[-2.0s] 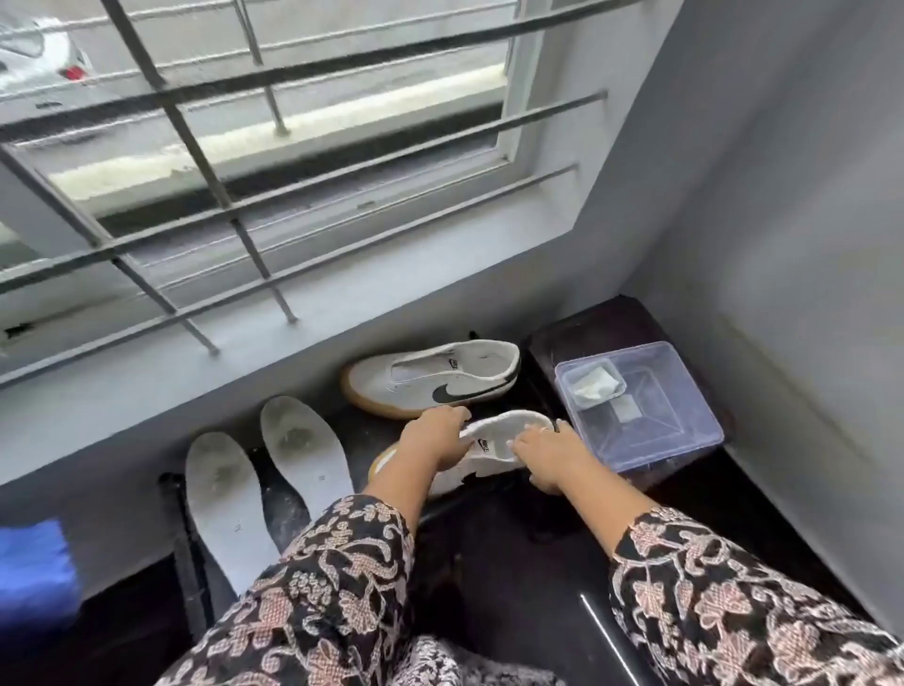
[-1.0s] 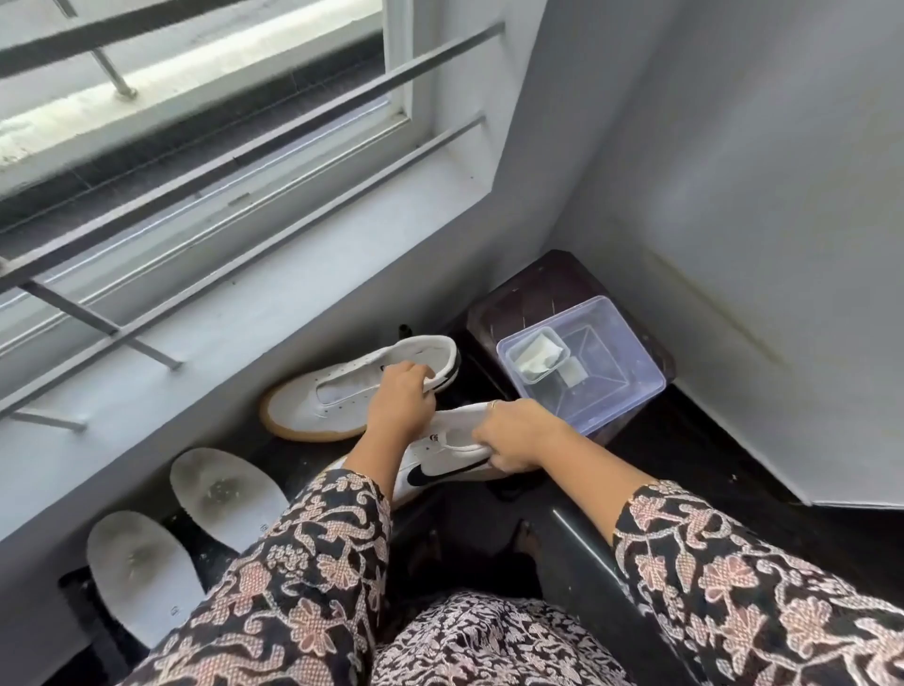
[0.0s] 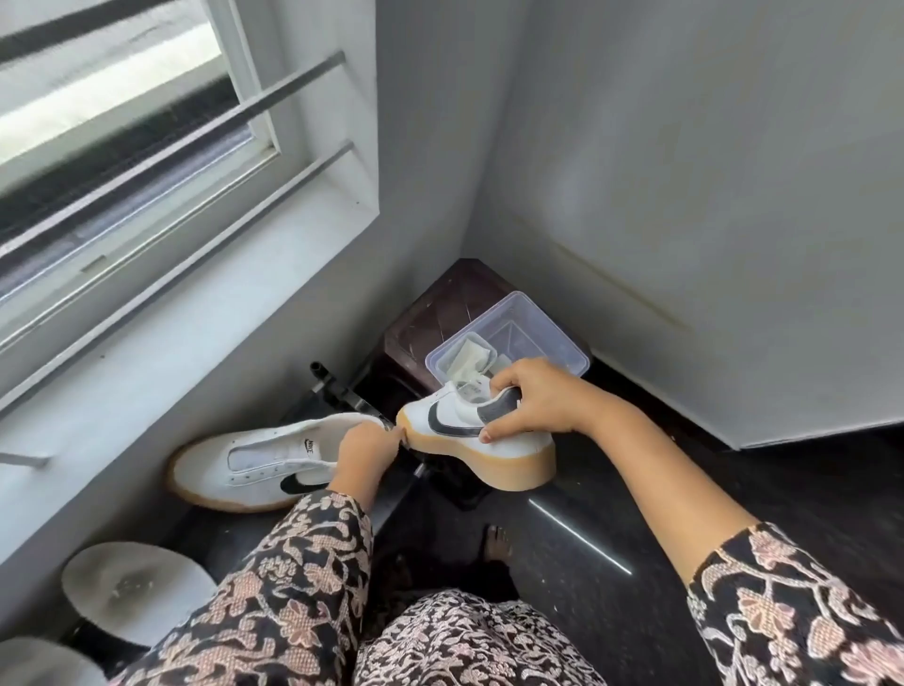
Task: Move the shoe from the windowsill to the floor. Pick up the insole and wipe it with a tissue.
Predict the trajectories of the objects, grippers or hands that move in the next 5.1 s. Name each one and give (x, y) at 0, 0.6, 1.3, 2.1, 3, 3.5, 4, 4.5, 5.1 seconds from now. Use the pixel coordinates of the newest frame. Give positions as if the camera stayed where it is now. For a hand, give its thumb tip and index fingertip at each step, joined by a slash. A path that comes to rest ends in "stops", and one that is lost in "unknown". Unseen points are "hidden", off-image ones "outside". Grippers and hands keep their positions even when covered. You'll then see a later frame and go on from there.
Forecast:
white Nike sneaker with gum sole: (475, 431) (446, 406) (634, 383) (689, 532) (571, 521) (557, 524) (562, 523) (540, 543) (540, 543)
white Nike sneaker with gum sole: (277, 464) (341, 432) (546, 361) (644, 496) (536, 501) (529, 503) (533, 507) (518, 514) (518, 514)
left hand: (400, 421)/(376, 434) (367, 431)/(365, 416) (596, 449)/(569, 397) (652, 542)/(656, 498) (517, 539)/(528, 535) (507, 549)/(514, 547) (510, 549)/(517, 546) (473, 533)/(480, 525) (223, 676)/(207, 675)
right hand: (479, 438)/(511, 416) (442, 411)/(480, 392) (646, 427)/(695, 397) (688, 542)/(684, 510) (559, 563)/(556, 549) (548, 575)/(535, 569) (544, 567)/(534, 563) (476, 529)/(470, 536) (272, 616)/(265, 621)

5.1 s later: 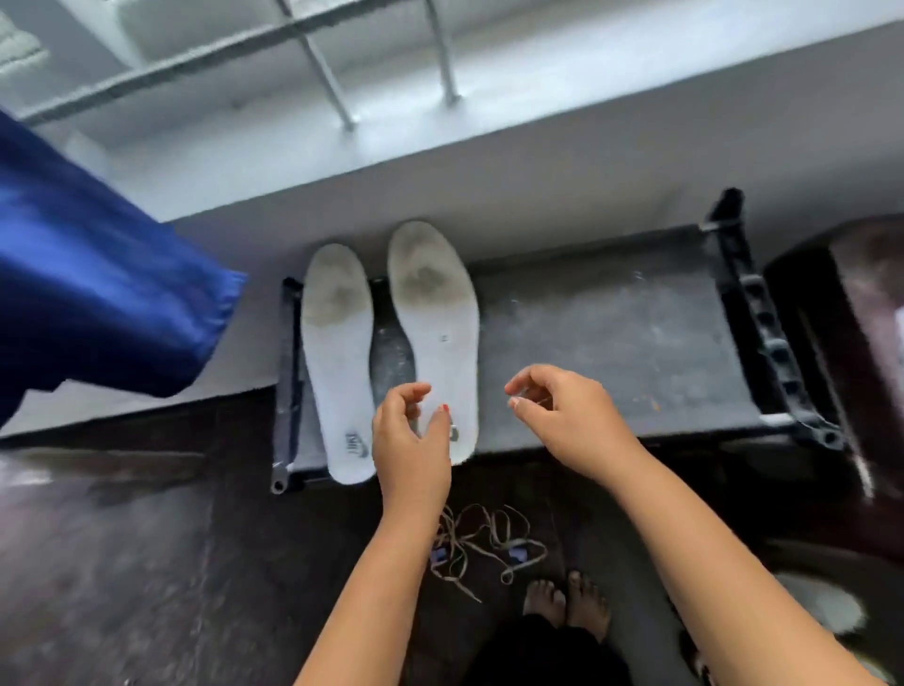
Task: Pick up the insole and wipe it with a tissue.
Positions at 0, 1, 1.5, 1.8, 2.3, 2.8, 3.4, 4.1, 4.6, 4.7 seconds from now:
white Nike insole: (439, 337) (538, 355) (542, 357) (545, 351) (562, 332) (548, 337) (543, 358) (563, 363) (554, 423) (547, 452)
small white tissue: hidden hidden hidden hidden hidden hidden outside outside (841, 441) (752, 463)
left hand: (442, 403)/(435, 386) (522, 361)/(529, 356) (524, 369)/(529, 360) (523, 359)/(532, 355) (540, 316)/(547, 319) (542, 327)/(552, 312) (535, 352)/(541, 336) (564, 355)/(569, 344) (540, 413)/(552, 400) (526, 439)/(544, 424)
right hand: (513, 397)/(504, 395) (586, 364)/(568, 336) (596, 366)/(572, 342) (602, 361)/(577, 335) (627, 344)/(601, 312) outside outside outside (827, 440)/outside (743, 462)/(805, 455)

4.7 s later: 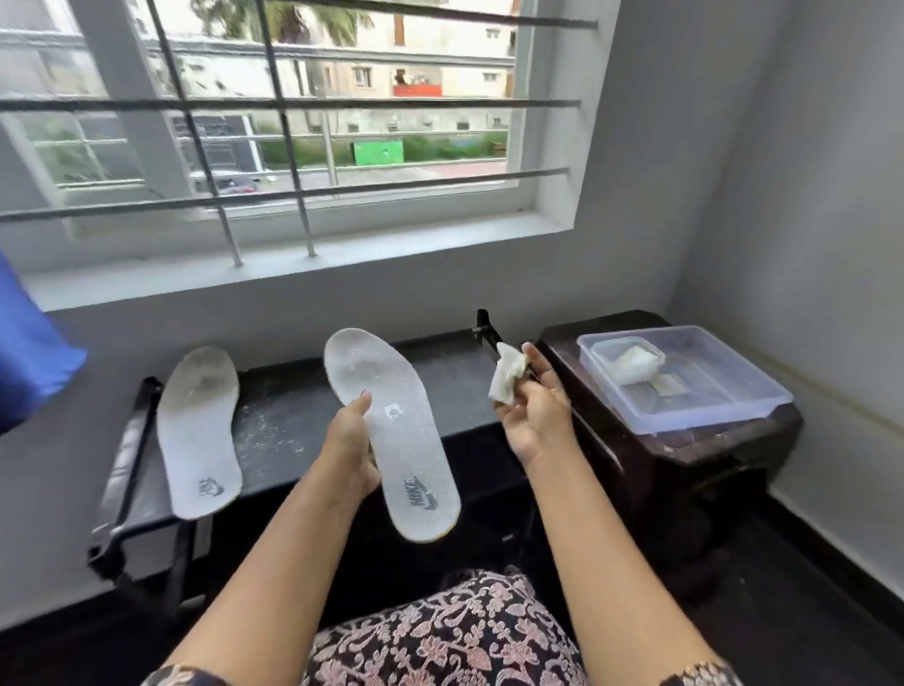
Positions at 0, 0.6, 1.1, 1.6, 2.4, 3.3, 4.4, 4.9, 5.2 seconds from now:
white Nike insole: (394, 424) (376, 453) (374, 419) (350, 434) (353, 431) hidden hidden hidden hidden
small white tissue: (507, 373) (448, 425) (414, 402) (372, 430) (376, 411) hidden (287, 392) (309, 395) (289, 413)
left hand: (375, 393)/(389, 404) (333, 423)/(384, 425) (347, 400)/(366, 398) (329, 410)/(369, 410) (230, 402)/(316, 379) unknown
right hand: (506, 380)/(521, 349) (434, 409)/(458, 397) (409, 403)/(412, 394) (368, 430)/(371, 424) (375, 412)/(371, 411) unknown

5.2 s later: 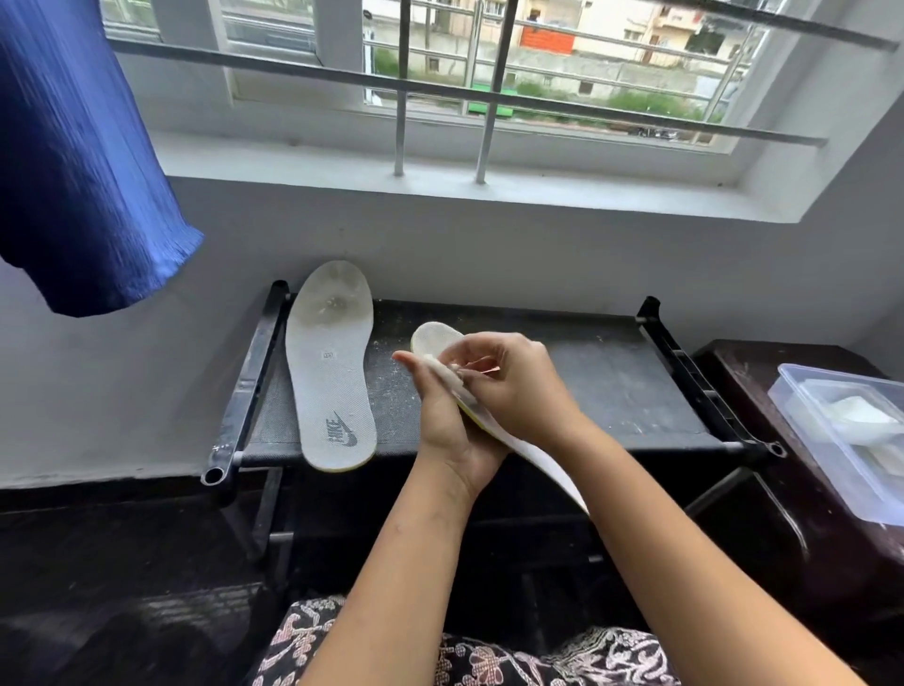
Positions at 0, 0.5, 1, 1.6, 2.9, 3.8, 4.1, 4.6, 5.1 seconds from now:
white Nike insole: hidden (576, 421) (495, 409) (550, 399) (501, 406) (490, 402) (467, 401) (492, 383) (471, 385)
small white tissue: (449, 373) (457, 388) (464, 370) (416, 348) (510, 374) (499, 409) (499, 445) (498, 419) (490, 462)
right hand: (457, 371)/(440, 370) (446, 375)/(445, 378) (481, 362)/(467, 356) (425, 348)/(408, 334) (523, 379)/(518, 365) (508, 400)/(491, 392) (503, 429)/(483, 436) (506, 405)/(483, 402) (496, 477)/(473, 451)

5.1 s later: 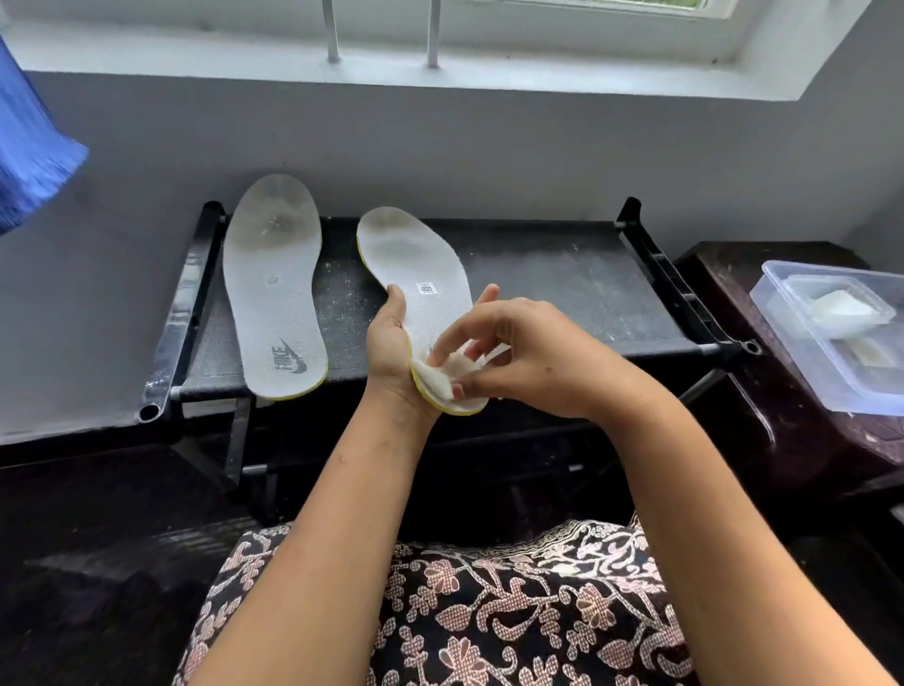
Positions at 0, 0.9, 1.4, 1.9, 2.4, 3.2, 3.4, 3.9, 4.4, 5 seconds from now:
white Nike insole: (425, 300) (422, 296) (421, 296) (419, 291) (392, 282) (439, 295) (452, 294) (428, 288) (425, 290) (463, 281)
small white tissue: (442, 376) (512, 347) (501, 347) (481, 353) (498, 390) (471, 365) (496, 320) (456, 383) (453, 375) (489, 294)
left hand: (408, 277)/(504, 303) (401, 281)/(452, 278) (404, 282)/(449, 286) (403, 275)/(457, 283) (412, 290)/(464, 277) (435, 273)/(495, 303) (433, 284)/(498, 294) (394, 268)/(487, 300) (398, 269)/(484, 293) (423, 276)/(509, 284)
right hand: (450, 392)/(423, 366) (514, 334)/(504, 335) (502, 337)/(490, 336) (483, 342)/(472, 339) (493, 386)/(482, 376) (480, 351)/(464, 348) (517, 314)/(501, 312) (462, 377)/(442, 374) (463, 356)/(445, 362) (512, 290)/(497, 284)

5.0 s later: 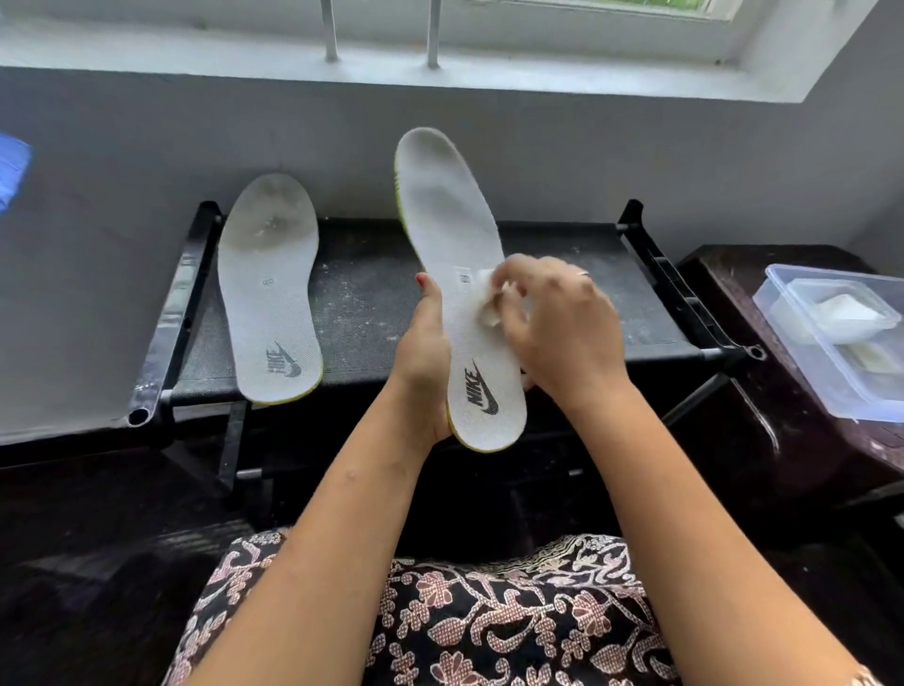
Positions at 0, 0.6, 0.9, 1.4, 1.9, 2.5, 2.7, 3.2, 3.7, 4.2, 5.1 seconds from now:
white Nike insole: (462, 283) (462, 284) (468, 285) (501, 308) (491, 285) (457, 278) (459, 287) (435, 283) (392, 286) (358, 291) (457, 313)
small white tissue: (489, 297) (534, 279) (481, 297) (521, 280) (507, 304) (450, 293) (521, 294) (513, 292) (500, 295) (566, 292) (525, 327)
left hand: (421, 279)/(508, 287) (421, 272)/(502, 288) (432, 277)/(515, 295) (462, 286)/(540, 318) (437, 269)/(501, 272) (486, 336)/(512, 295) (472, 334)/(484, 307) (454, 308)/(474, 294) (465, 295)/(494, 288) (426, 287)/(443, 263) (456, 313)/(440, 275)
right hand: (512, 293)/(497, 286) (550, 265)/(544, 268) (493, 290)/(482, 286) (538, 276)/(528, 271) (518, 294)/(504, 291) (468, 296)/(457, 292) (544, 287)/(530, 280) (532, 288)/(521, 280) (505, 292)/(500, 288) (581, 290)/(573, 287) (516, 320)/(514, 317)

